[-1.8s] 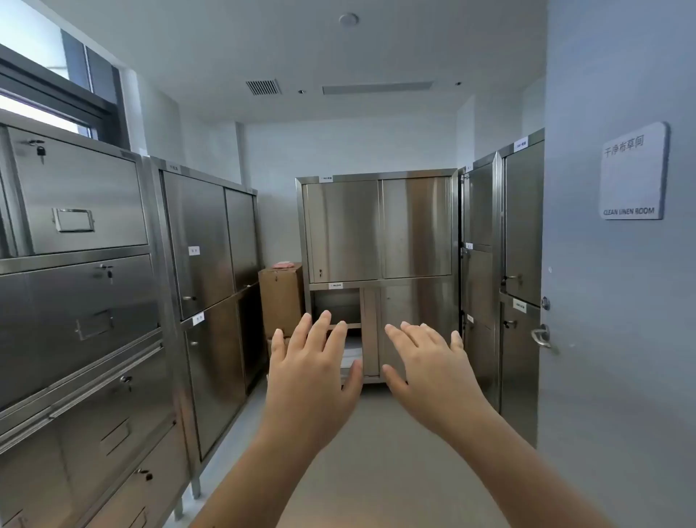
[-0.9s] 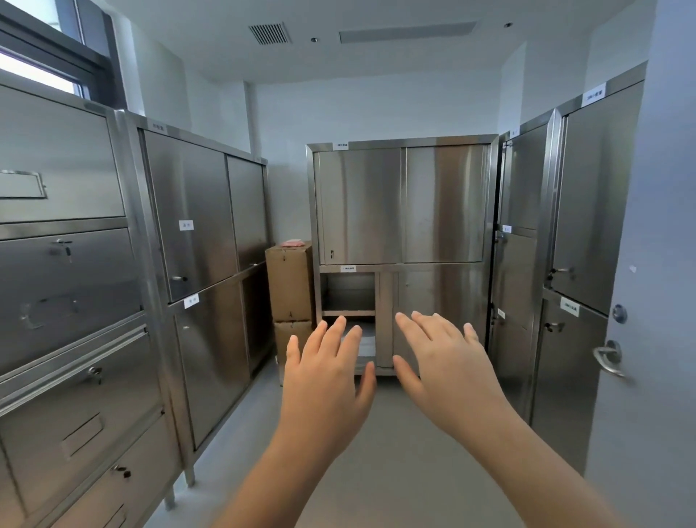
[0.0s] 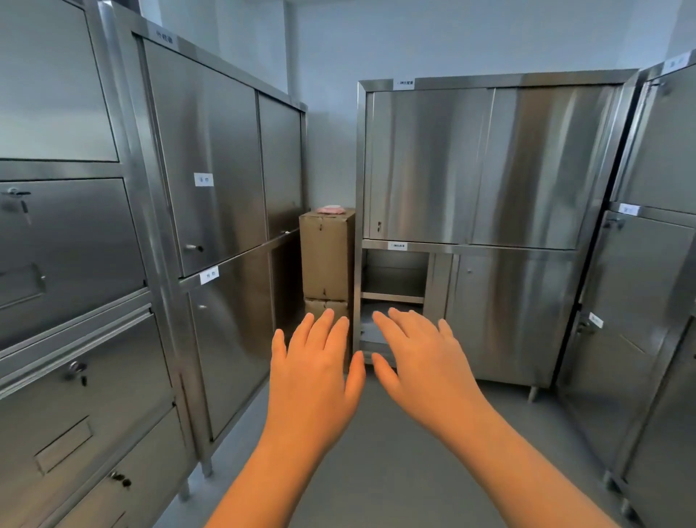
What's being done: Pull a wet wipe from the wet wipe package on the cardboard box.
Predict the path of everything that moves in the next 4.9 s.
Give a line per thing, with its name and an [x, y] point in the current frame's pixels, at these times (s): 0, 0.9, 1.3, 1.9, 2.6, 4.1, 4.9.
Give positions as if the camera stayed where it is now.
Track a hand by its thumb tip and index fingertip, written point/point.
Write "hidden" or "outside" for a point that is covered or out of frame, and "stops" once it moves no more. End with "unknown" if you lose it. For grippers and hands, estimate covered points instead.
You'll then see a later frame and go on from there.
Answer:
left hand: [357, 359]/[344, 322] [335, 267]/[330, 250] [342, 252]/[337, 240] [307, 226]/[304, 218] [308, 214]/[307, 207] [326, 203]/[327, 199] [327, 206]/[328, 204]
right hand: [370, 347]/[370, 300] [341, 253]/[341, 236] [347, 240]/[346, 227] [309, 225]/[310, 216] [312, 218]/[313, 210] [327, 203]/[329, 198] [328, 206]/[328, 205]

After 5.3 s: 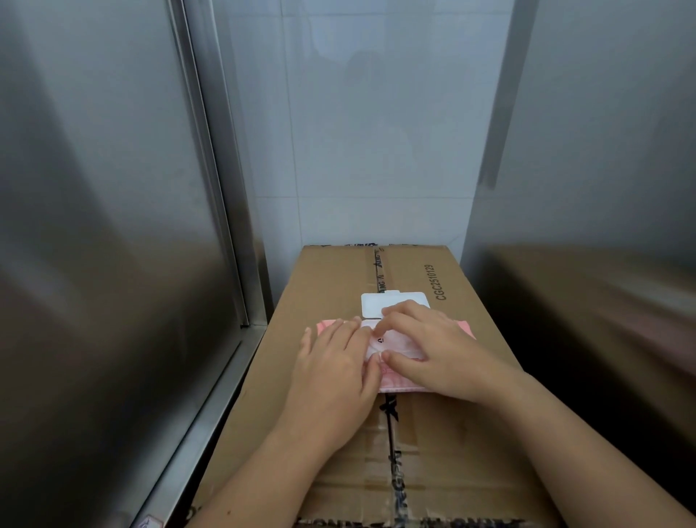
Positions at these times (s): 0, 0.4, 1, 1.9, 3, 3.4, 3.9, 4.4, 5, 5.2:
pink wet wipe package: [394, 353] [394, 353] [393, 355] [394, 356] [391, 356] [399, 356] [405, 353] [411, 355] stops
left hand: [377, 345]/[376, 317] [376, 348]/[379, 321] [375, 351]/[377, 323] [375, 352]/[376, 326] [377, 349]/[375, 320] [373, 348]/[377, 318] [390, 337]/[400, 310] [388, 329]/[401, 327] [381, 312]/[393, 313] [380, 301]/[393, 307]
right hand: [378, 349]/[366, 333] [377, 353]/[373, 342] [376, 357]/[375, 347] [364, 340]/[375, 345] [388, 335]/[392, 344] [429, 311]/[430, 320] [435, 308]/[435, 322] [435, 310]/[436, 322] [425, 314]/[430, 322] [424, 314]/[428, 323]

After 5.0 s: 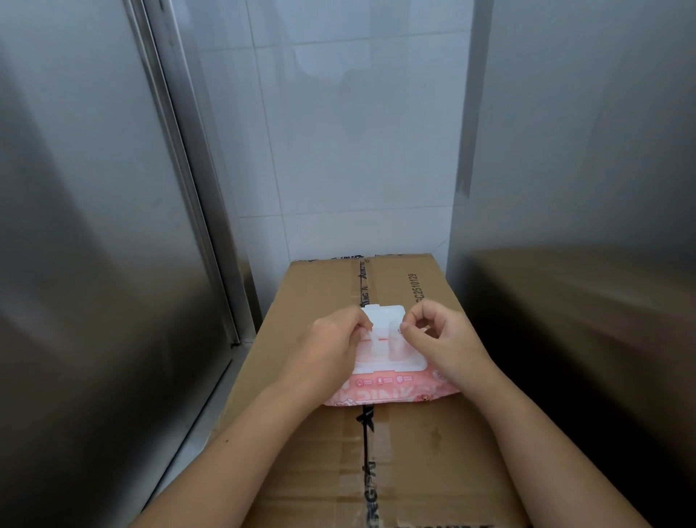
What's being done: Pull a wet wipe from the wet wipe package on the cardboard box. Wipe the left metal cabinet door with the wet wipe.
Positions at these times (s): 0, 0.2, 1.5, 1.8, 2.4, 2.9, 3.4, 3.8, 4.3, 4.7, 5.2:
white wet wipe: [367, 341] [373, 335] [307, 300] [311, 309] [315, 323] [307, 327] [287, 364] [255, 388] [245, 404] [196, 487] outside
pink wet wipe package: [384, 367] [385, 366] [360, 369] [363, 370] [363, 370] [380, 387] stops
left hand: [357, 325]/[370, 325] [355, 314]/[368, 319] [277, 244]/[288, 245] [284, 252]/[294, 255] [290, 264]/[299, 265] [281, 260]/[286, 263] [236, 295]/[272, 285] [263, 364]/[266, 310] [228, 401]/[252, 407] [153, 437]/[205, 433] outside
right hand: [399, 324]/[404, 332] [399, 325]/[402, 333] [360, 346]/[366, 353] [353, 367]/[347, 351] [350, 363]/[345, 346] [323, 326]/[332, 330] [290, 312]/[292, 329] [250, 322]/[241, 338] [237, 341]/[233, 350] [212, 415]/[203, 430] outside

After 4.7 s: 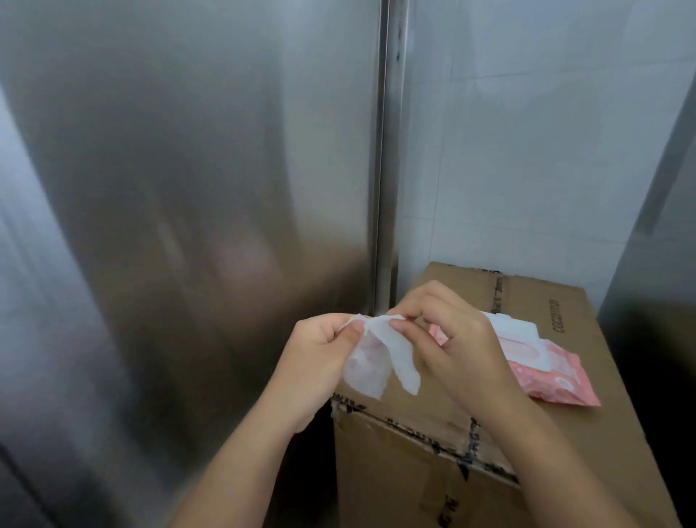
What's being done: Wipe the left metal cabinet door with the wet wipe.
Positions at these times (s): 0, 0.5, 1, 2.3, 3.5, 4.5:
white wet wipe: [378, 353] [290, 427] outside hidden hidden hidden
left hand: [361, 318]/[388, 327] [294, 399]/[308, 366] outside/[80, 479] unknown
right hand: [397, 316]/[390, 322] [298, 419]/[288, 410] outside/[75, 514] unknown

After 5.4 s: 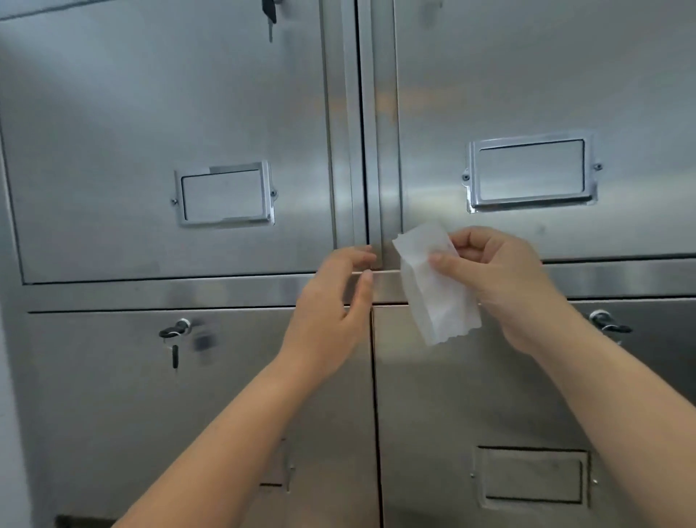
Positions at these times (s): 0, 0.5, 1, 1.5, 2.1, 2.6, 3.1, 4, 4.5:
white wet wipe: [436, 286] [435, 192] [415, 127] [413, 98] [400, 7] outside outside outside outside
left hand: [370, 273]/[380, 260] [369, 188]/[369, 164] [381, 156]/[372, 112] [377, 155]/[370, 110] [362, 110]/[361, 52] [357, 102]/[355, 41] [356, 104]/[356, 41] [361, 103]/[359, 53] [356, 102]/[350, 45]
right hand: [427, 254]/[430, 250] [432, 154]/[430, 148] [420, 102]/[424, 90] [424, 117]/[417, 104] [383, 77]/[387, 5] [378, 53]/outside [372, 50]/outside [361, 13]/outside [357, 50]/outside

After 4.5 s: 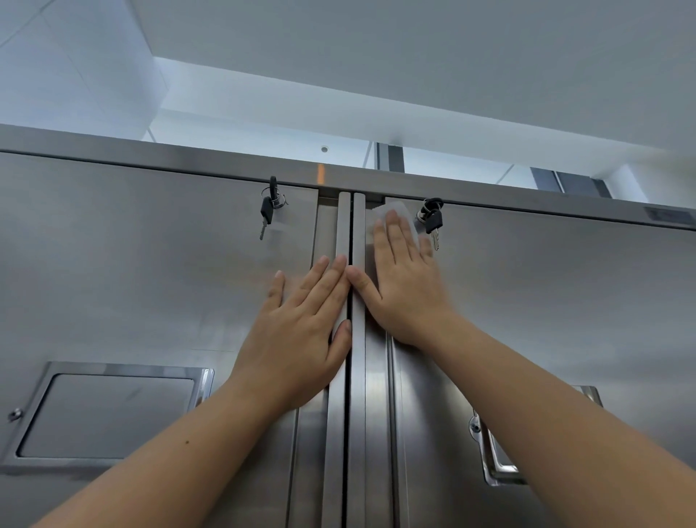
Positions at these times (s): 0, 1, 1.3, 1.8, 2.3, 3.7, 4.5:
white wet wipe: [393, 220] [394, 215] [391, 202] [392, 202] [393, 241] [395, 271] [398, 390]
left hand: [348, 317]/[346, 260] [346, 316]/[345, 255] [346, 317]/[343, 253] [339, 326]/[335, 252] [333, 324]/[332, 253] [335, 341]/[332, 275] [335, 359]/[340, 296]
right hand: [349, 263]/[379, 213] [352, 260]/[379, 215] [351, 244]/[381, 203] [354, 242]/[381, 202] [356, 286]/[380, 237] [353, 323]/[378, 266] [347, 470]/[384, 381]

